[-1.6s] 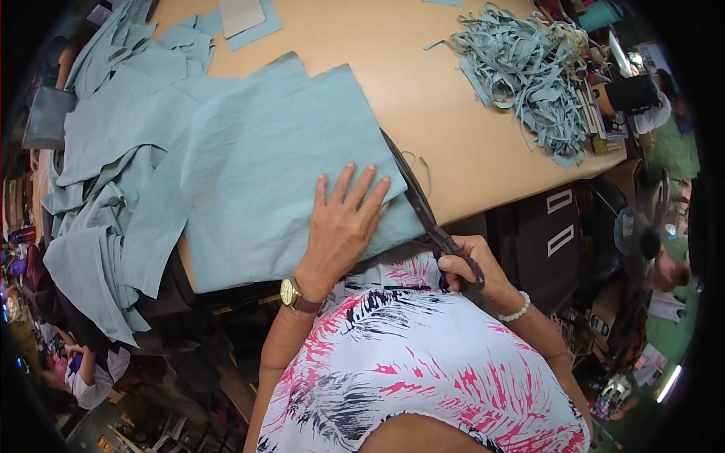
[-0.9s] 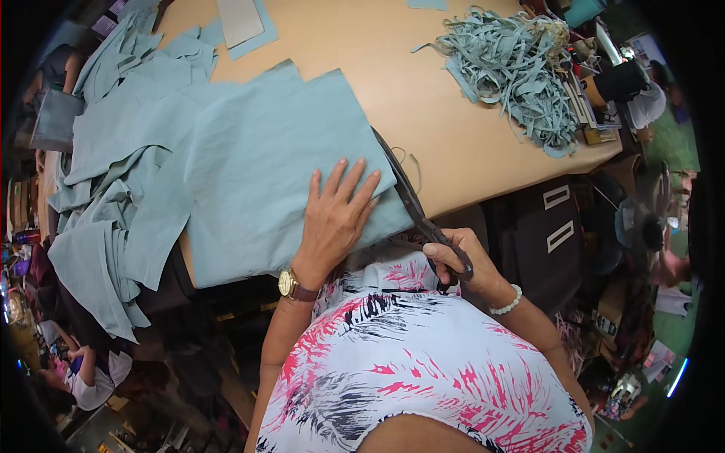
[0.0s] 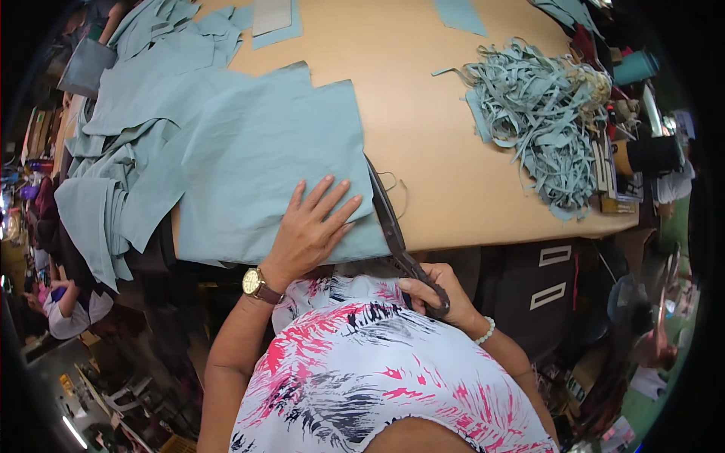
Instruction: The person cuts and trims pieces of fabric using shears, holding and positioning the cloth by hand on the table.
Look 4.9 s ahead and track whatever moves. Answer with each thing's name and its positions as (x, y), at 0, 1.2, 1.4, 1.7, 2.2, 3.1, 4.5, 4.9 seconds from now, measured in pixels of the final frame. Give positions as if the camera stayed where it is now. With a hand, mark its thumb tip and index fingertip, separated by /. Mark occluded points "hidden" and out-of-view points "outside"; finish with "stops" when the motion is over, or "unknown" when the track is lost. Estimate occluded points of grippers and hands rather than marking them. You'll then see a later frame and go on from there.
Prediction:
large black shears: (397, 247) (413, 228) (412, 230) (402, 235) (378, 248) (368, 238) (364, 229) (365, 228)
light blue notched fabric panel: (278, 170) (273, 175) (273, 172) (277, 169) (275, 173) hidden (281, 183) (283, 186)
right hand: (399, 283)/(410, 296) (417, 259)/(420, 271) (417, 257)/(423, 271) (410, 270)/(413, 284) (396, 307)/(406, 306) (389, 289)/(395, 298) (395, 278)/(392, 286) (394, 274)/(394, 282)

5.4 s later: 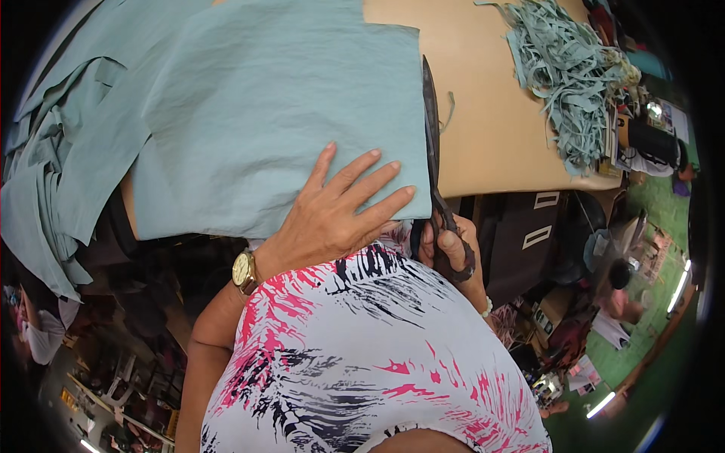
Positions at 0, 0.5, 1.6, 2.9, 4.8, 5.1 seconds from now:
large black shears: (435, 190) (434, 192) (437, 180) outside stops
thin fabric trimming strip: (451, 108) (451, 108) (451, 108) (394, 70) hidden hidden
left hand: (382, 229)/(408, 191) (380, 229)/(406, 192) (372, 239)/(397, 205) unknown
right hand: (441, 231)/(428, 238) (432, 239)/(425, 244) (418, 217)/(412, 225) (397, 68)/(405, 37) (446, 23)/(452, 36) (453, 25)/(457, 37)

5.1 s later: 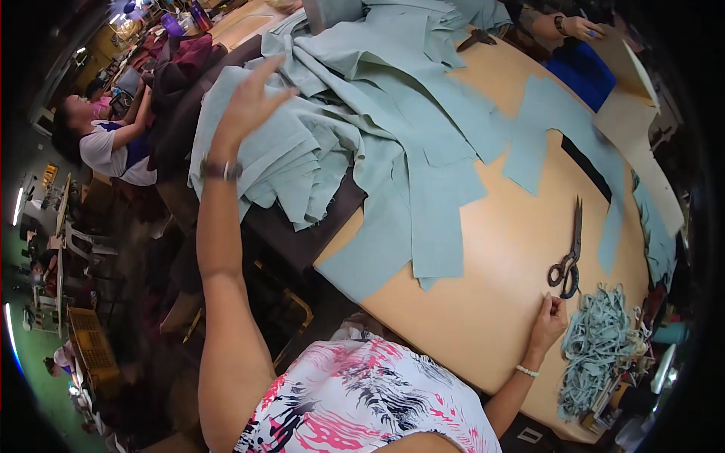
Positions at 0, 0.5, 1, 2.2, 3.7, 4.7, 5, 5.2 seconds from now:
light blue fabric panel with curved cutout: (312, 85) (303, 65) (430, 134) (478, 3) (447, 239) (433, 244) (434, 237) (434, 237)
left hand: (294, 91)/(281, 57) (238, 7)/(230, 15) (522, 214)/(523, 196) outside (501, 255)/(510, 244) (508, 258)/(512, 249) stops

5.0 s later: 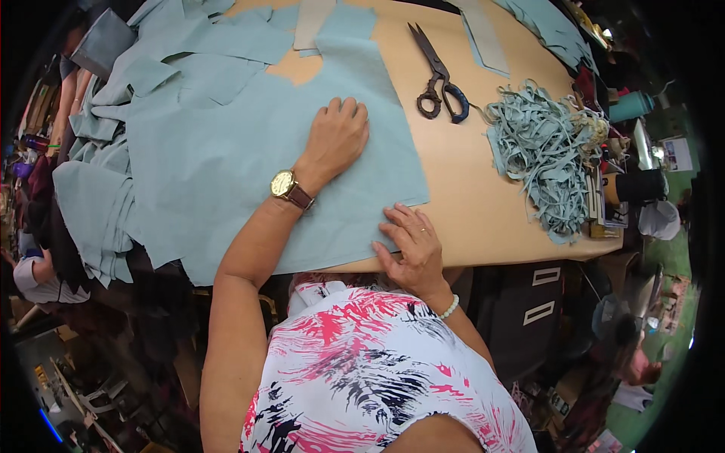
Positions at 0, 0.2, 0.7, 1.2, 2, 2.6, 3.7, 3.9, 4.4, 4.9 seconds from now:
large black shears: (438, 71) (438, 71) (438, 71) (442, 82) (464, 126) stops
light blue fabric panel with curved cutout: (266, 164) (266, 164) (269, 168) (269, 167) (263, 164) (297, 166) (256, 174) (258, 171) (258, 163) (237, 187)
left hand: (363, 126)/(362, 109) (363, 127)/(362, 110) (364, 127)/(362, 113) (366, 124)/(364, 115) (363, 139)/(363, 115) (335, 31)/(327, 23) (276, 77)/(257, 57) (243, 59)/(212, 49) (196, 20)/(192, 4) (204, 37)/(202, 19)
right hand: (379, 245)/(387, 228) (380, 243)/(388, 228) (428, 106)/(436, 98) (444, 123)/(449, 116) (455, 159)/(471, 149) (349, 199)/(368, 156) (308, 233)/(308, 180) (306, 235)/(306, 182) (308, 237)/(308, 186) (314, 241)/(315, 187)

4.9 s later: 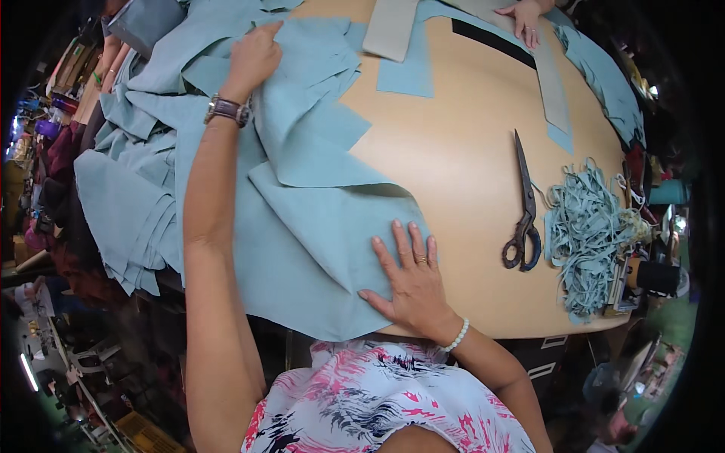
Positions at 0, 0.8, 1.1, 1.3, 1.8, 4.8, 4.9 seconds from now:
large black shears: (527, 208) (527, 208) (527, 208) (527, 208) (527, 206) (468, 328) (468, 328)
light blue fabric panel with curved cutout: (294, 226) (302, 186) (311, 204) (310, 214) (315, 226) (327, 257) (327, 257)
left hand: (271, 35)/(270, 14) (295, 6)/outside (323, 28)/(322, 1) (368, 72)/(365, 26) (408, 207)/(406, 168) (440, 287)/(451, 271) (440, 286)/(451, 269)
right hand: (366, 294)/(378, 241) (370, 295)/(383, 243) (369, 288)/(383, 234) (369, 289)/(390, 232) (523, 247)/(538, 231) (460, 368)/(471, 373) (461, 369)/(471, 373)

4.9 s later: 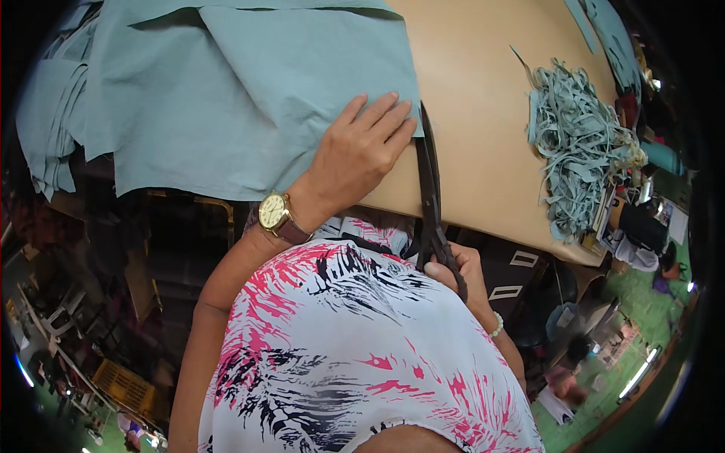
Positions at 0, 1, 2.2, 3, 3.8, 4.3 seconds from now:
large black shears: (431, 210) (424, 196) (420, 189) (426, 197) (446, 203) (448, 184)
light blue fabric panel with curved cutout: (244, 96) (255, 103) (253, 91) (283, 72) (273, 83) hidden
left hand: (394, 142)/(410, 120) (392, 161)/(411, 142) (380, 167)/(411, 140) outside (408, 150)/(433, 108) unknown
right hand: (421, 265)/(434, 273) (417, 245)/(420, 258) (406, 228)/(405, 245) (416, 236)/(415, 253) (439, 252)/(438, 265) (451, 233)/(433, 245)

